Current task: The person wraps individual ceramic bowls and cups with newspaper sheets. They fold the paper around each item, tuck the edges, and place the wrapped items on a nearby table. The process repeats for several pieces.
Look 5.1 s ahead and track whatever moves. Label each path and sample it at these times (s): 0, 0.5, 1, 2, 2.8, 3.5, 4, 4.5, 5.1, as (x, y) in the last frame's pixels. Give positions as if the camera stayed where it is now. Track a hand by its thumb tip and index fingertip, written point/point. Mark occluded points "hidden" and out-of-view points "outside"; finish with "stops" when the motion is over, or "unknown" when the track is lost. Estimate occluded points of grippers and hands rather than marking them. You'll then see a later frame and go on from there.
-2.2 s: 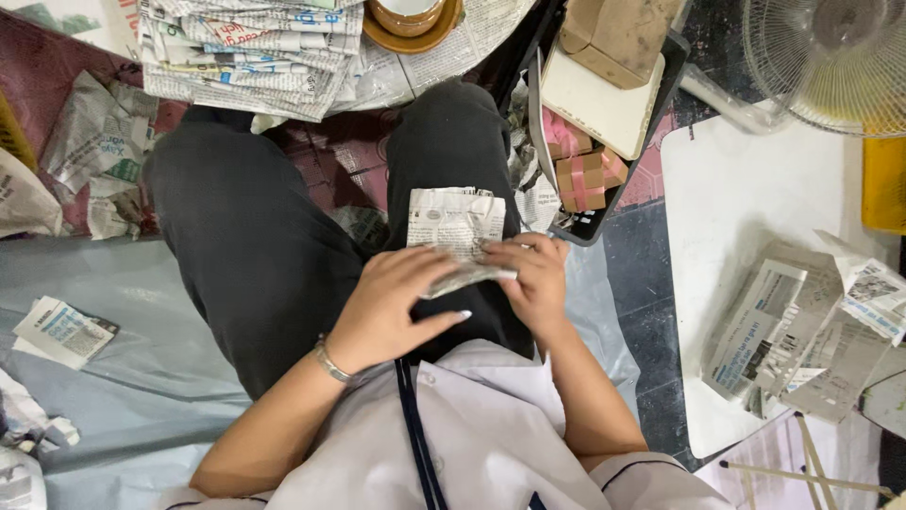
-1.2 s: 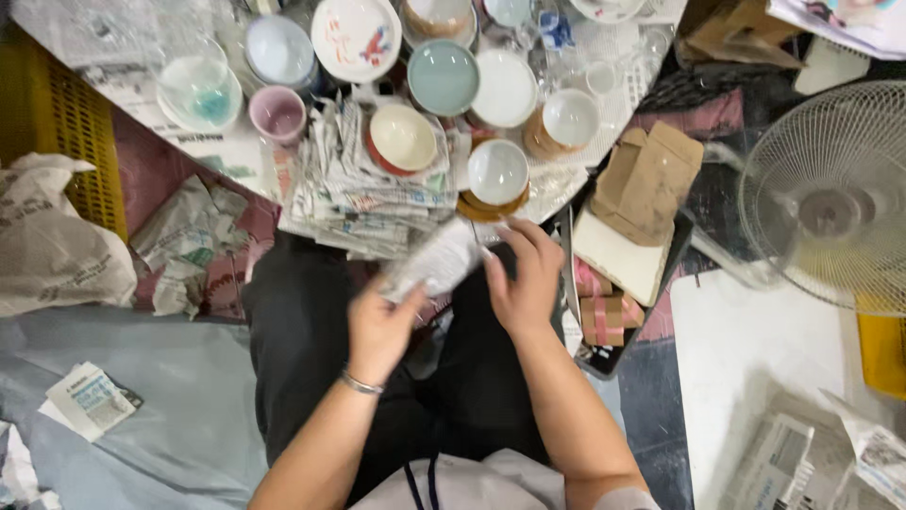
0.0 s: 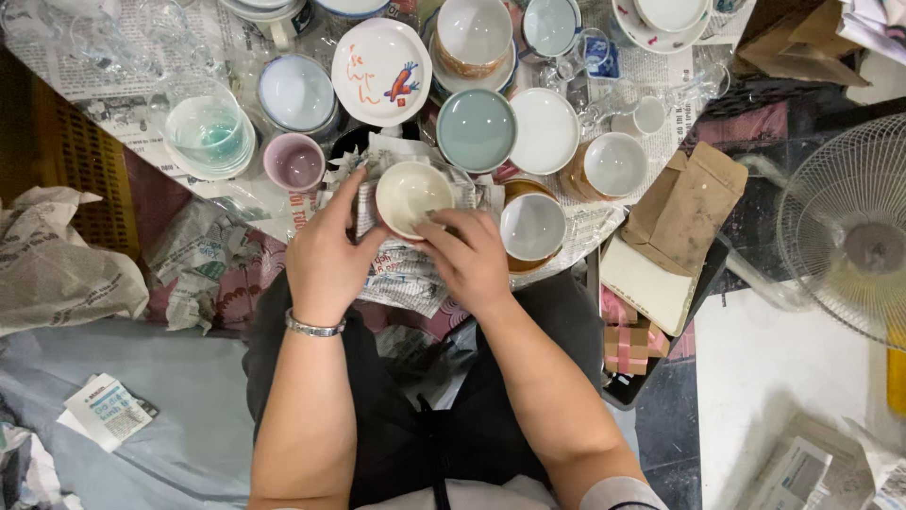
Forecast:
red bowl with cream interior: (413, 200) (436, 214) stops
green newspaper sheet with red lettering: hidden hidden hidden outside outside outside (543, 215) (471, 414) (467, 400)
left hand: (387, 228)/(361, 170) (412, 249)/(403, 209) (405, 244)/(389, 219) (426, 271)/(410, 228) (530, 334)/(540, 326) (495, 292)/(498, 282) (476, 341)/(437, 327) (462, 421)/(462, 383) (452, 398)/(467, 377)
right hand: (423, 247)/(423, 224) (419, 262)/(412, 224) (413, 274)/(410, 237) (425, 283)/(424, 239) outside outside (617, 282)/(595, 259) (487, 456)/(494, 434) (492, 417)/(487, 405)

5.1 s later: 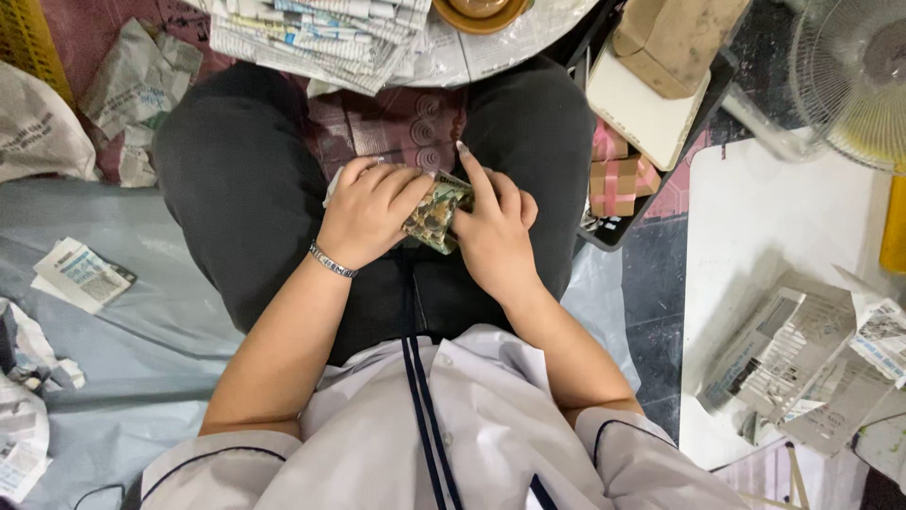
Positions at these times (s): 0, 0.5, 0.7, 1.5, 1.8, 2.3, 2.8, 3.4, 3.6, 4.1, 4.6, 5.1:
green newspaper sheet with red lettering: (432, 210) (434, 220) (444, 224) (444, 232) (421, 233) (388, 209) (370, 256) (408, 242) (410, 230) (377, 205) (391, 210) (428, 203)
blue ceramic cup: hidden (441, 216) (448, 218) hidden hidden (437, 203) (499, 194) (641, 63) outside outside outside hidden
left hand: (416, 211)/(428, 177) (437, 240)/(419, 179) (436, 255)/(422, 187) (429, 261)/(438, 214) (378, 233)/(432, 208) (378, 211)/(420, 192) (392, 223)/(425, 198) (374, 224)/(401, 221) (389, 214)/(418, 213) (399, 164)/(427, 164) (398, 143)/(423, 142) (401, 186)/(426, 176)
right hand: (462, 230)/(454, 217) (502, 227)/(504, 221) (535, 228)/(530, 227) (487, 227)/(487, 187) (458, 235)/(468, 211) (428, 252)/(463, 185) (486, 232)/(504, 177) (648, 89)/outside outside outside outside (511, 168)/(529, 132)

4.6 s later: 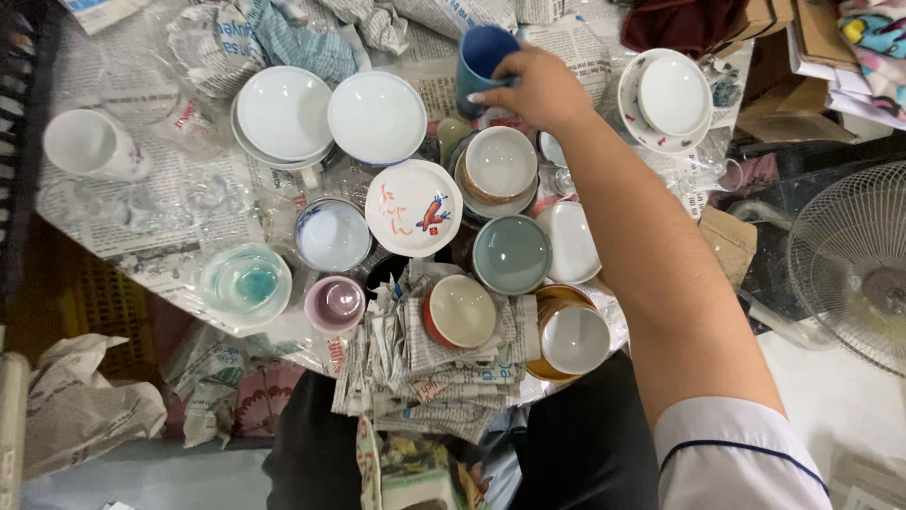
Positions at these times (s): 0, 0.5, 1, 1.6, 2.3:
green newspaper sheet with red lettering: (418, 470) (455, 462) outside outside outside
left hand: (424, 399)/(446, 389) (428, 451)/(451, 429) outside/(487, 499) outside outside
right hand: (480, 104)/(500, 81) outside outside outside outside

